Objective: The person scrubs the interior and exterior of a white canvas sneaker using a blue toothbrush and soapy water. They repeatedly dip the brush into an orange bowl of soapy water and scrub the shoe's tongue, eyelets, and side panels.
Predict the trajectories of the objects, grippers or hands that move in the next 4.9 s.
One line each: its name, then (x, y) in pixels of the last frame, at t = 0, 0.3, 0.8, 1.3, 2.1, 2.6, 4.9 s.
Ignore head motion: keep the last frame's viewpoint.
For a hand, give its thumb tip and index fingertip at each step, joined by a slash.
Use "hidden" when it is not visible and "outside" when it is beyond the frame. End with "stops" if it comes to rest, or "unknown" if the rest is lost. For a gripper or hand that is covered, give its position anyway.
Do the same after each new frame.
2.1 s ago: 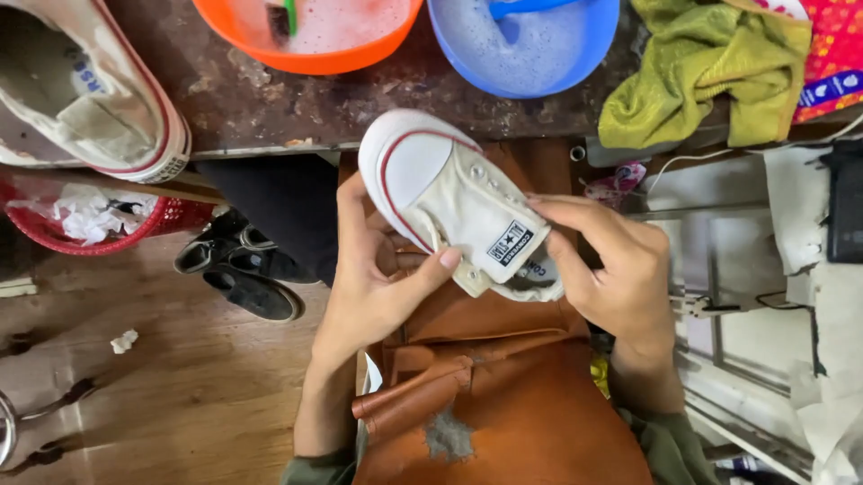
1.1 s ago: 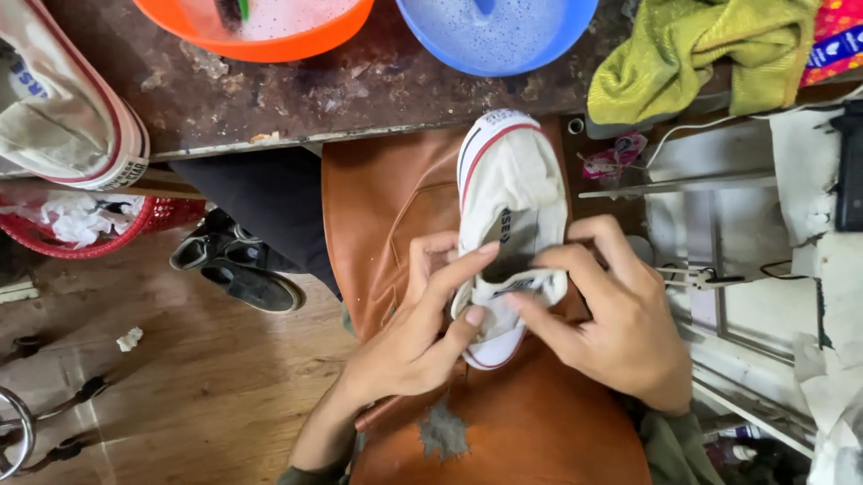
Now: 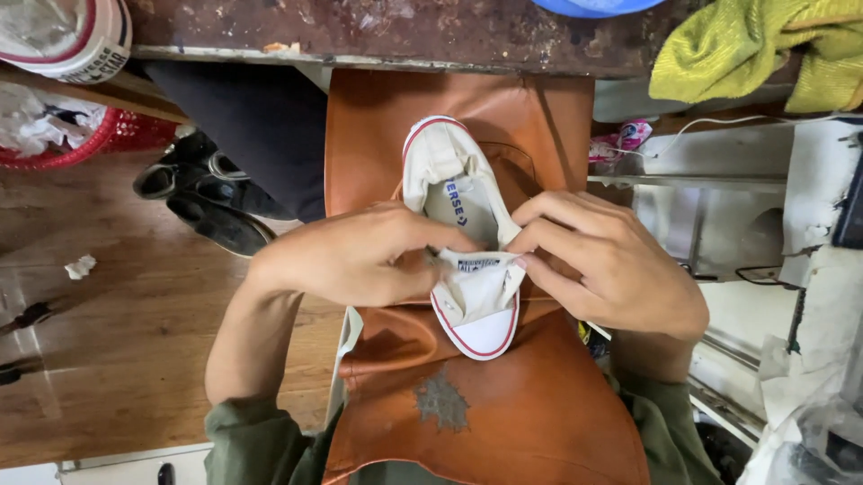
white canvas sneaker: (464, 238) (464, 241) (471, 240) (492, 239) (517, 247) (488, 244) (478, 255)
left hand: (449, 277)/(486, 273) (423, 268)/(483, 246) (460, 272)/(464, 274) (478, 271)/(507, 250) (492, 293)/(526, 280) (472, 287)/(520, 268) (445, 308)/(501, 253)
right hand: (513, 258)/(516, 253) (511, 255)/(516, 250) (504, 272)/(518, 272) (519, 266)/(538, 263) (501, 289)/(540, 280) (514, 271)/(527, 260) unknown

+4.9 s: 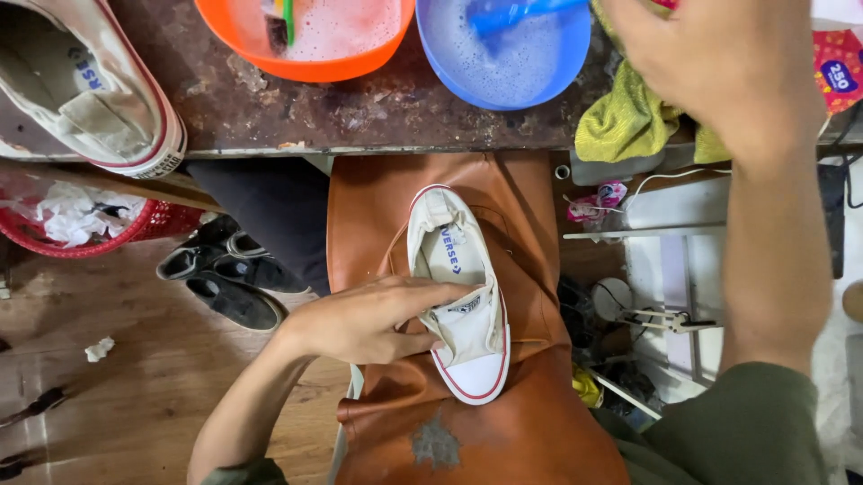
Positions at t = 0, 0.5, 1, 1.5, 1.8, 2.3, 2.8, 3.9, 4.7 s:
white canvas sneaker: (457, 292) (456, 290) (448, 288) (438, 283) (443, 282) (462, 288) (488, 298) stops
blue toothbrush: hidden (642, 19) (567, 172) (513, 280) (528, 259) (533, 249) (546, 254) (513, 286) (497, 302)
left hand: (432, 343)/(477, 289) (425, 342)/(477, 290) (431, 339)/(472, 282) (434, 337)/(464, 279) (445, 340)/(465, 275) (469, 340)/(467, 279) (483, 378)/(488, 290) (459, 345)/(492, 282) (427, 337)/(478, 295)

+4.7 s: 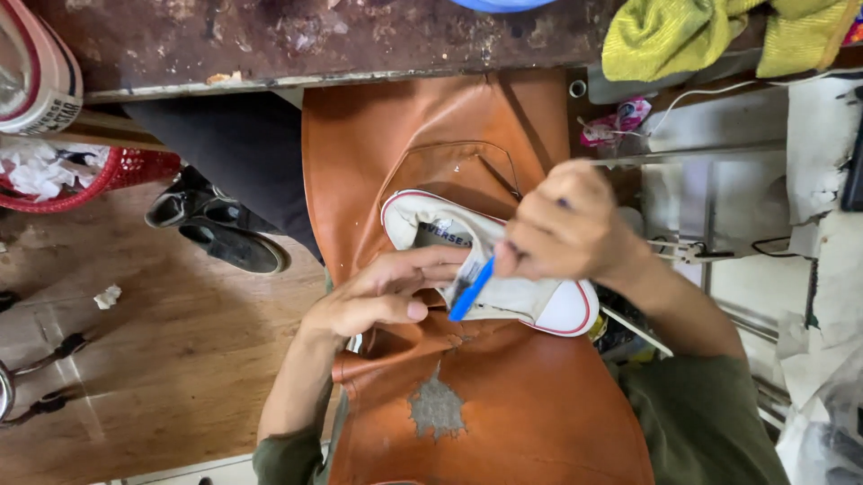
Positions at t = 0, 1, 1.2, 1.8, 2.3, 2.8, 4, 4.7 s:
blue toothbrush: (496, 261) (509, 224) (498, 236) (542, 183) (536, 209) (515, 231) (556, 193) (526, 213)
left hand: (415, 306)/(475, 252) (444, 306)/(486, 233) (442, 306)/(482, 234) (446, 303)/(483, 232) (430, 300)/(481, 228) (439, 301)/(481, 227) (454, 292)/(488, 226) (488, 292)/(494, 234)
right hand: (511, 220)/(533, 228) (523, 178)/(542, 190) (526, 179)/(543, 196) (556, 158)/(571, 166) (540, 183)/(561, 193) (534, 195)/(558, 205) (563, 168)/(590, 191) (547, 172)/(567, 192)

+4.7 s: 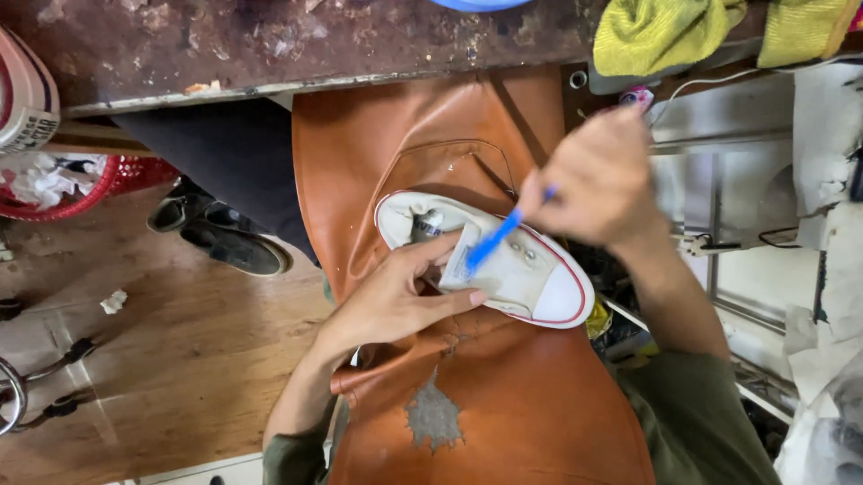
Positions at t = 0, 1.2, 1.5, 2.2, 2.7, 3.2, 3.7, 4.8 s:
white canvas sneaker: (485, 259) (458, 227) (463, 223) (462, 241) (464, 243) (465, 229) (471, 232) (473, 235)
blue toothbrush: (520, 216) (502, 271) (513, 251) (481, 268) (490, 257) (491, 247) (478, 245) (491, 195)
left hand: (484, 298)/(489, 238) (455, 302)/(493, 235) (458, 299)/(493, 236) (460, 329)/(473, 227) (433, 312)/(466, 224) (432, 288)/(466, 212) (434, 291)/(463, 218) (409, 256)/(457, 214)
right hand: (540, 173)/(562, 193) (505, 210)/(548, 229) (485, 192)/(541, 203) (503, 224)/(538, 232) (506, 202)/(542, 221) (512, 191)/(542, 213) (495, 183)/(522, 202) (474, 182)/(516, 185)

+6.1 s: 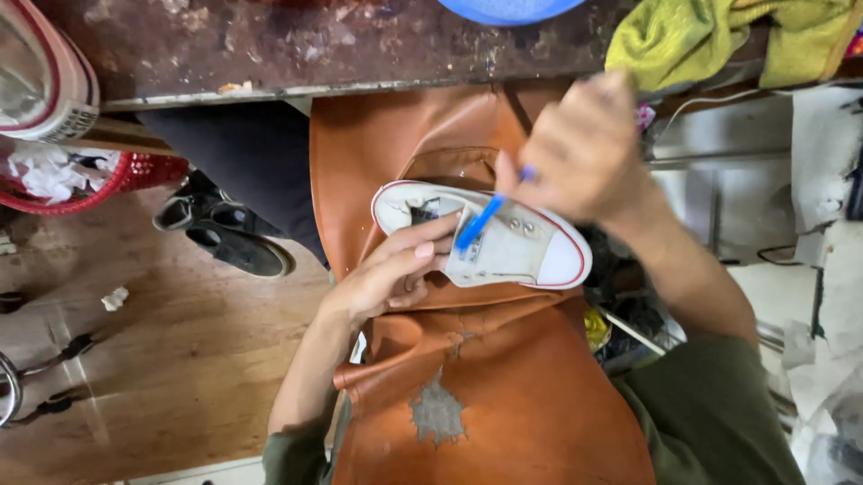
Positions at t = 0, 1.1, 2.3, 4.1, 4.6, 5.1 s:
white canvas sneaker: (481, 236) (481, 238) (470, 209) (483, 228) stops
blue toothbrush: (499, 199) (496, 252) (497, 232) outside outside (537, 129)
left hand: (438, 251)/(471, 213) (428, 258)/(462, 218) (425, 249)/(458, 195) (436, 241)/(469, 198) (422, 236)/(467, 199) (414, 242)/(467, 200)
right hand: (498, 166)/(536, 181) (496, 202)/(533, 210) (518, 181)/(542, 201) outside unknown

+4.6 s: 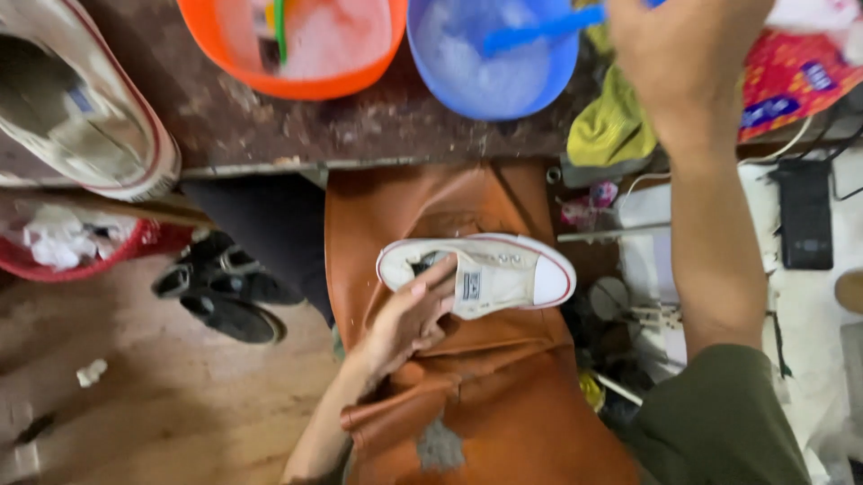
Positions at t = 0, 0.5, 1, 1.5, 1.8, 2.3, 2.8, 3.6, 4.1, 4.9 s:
white canvas sneaker: (476, 273) (471, 272) (461, 264) (460, 273) (464, 275) (471, 275) (473, 280) (476, 271) (473, 267) (468, 268)
blue toothbrush: (529, 102) (515, 193) (503, 270) (469, 287) (467, 274) (476, 279) (475, 279) (503, 259) (514, 255) (485, 240)
left hand: (421, 283)/(458, 255) (415, 288)/(458, 255) (423, 286)/(459, 247) (420, 288)/(460, 252) (423, 293)/(458, 260) (423, 294)/(467, 283) (426, 290)/(463, 270) (412, 280)/(465, 273) (425, 277)/(467, 265) (432, 280)/(461, 263)

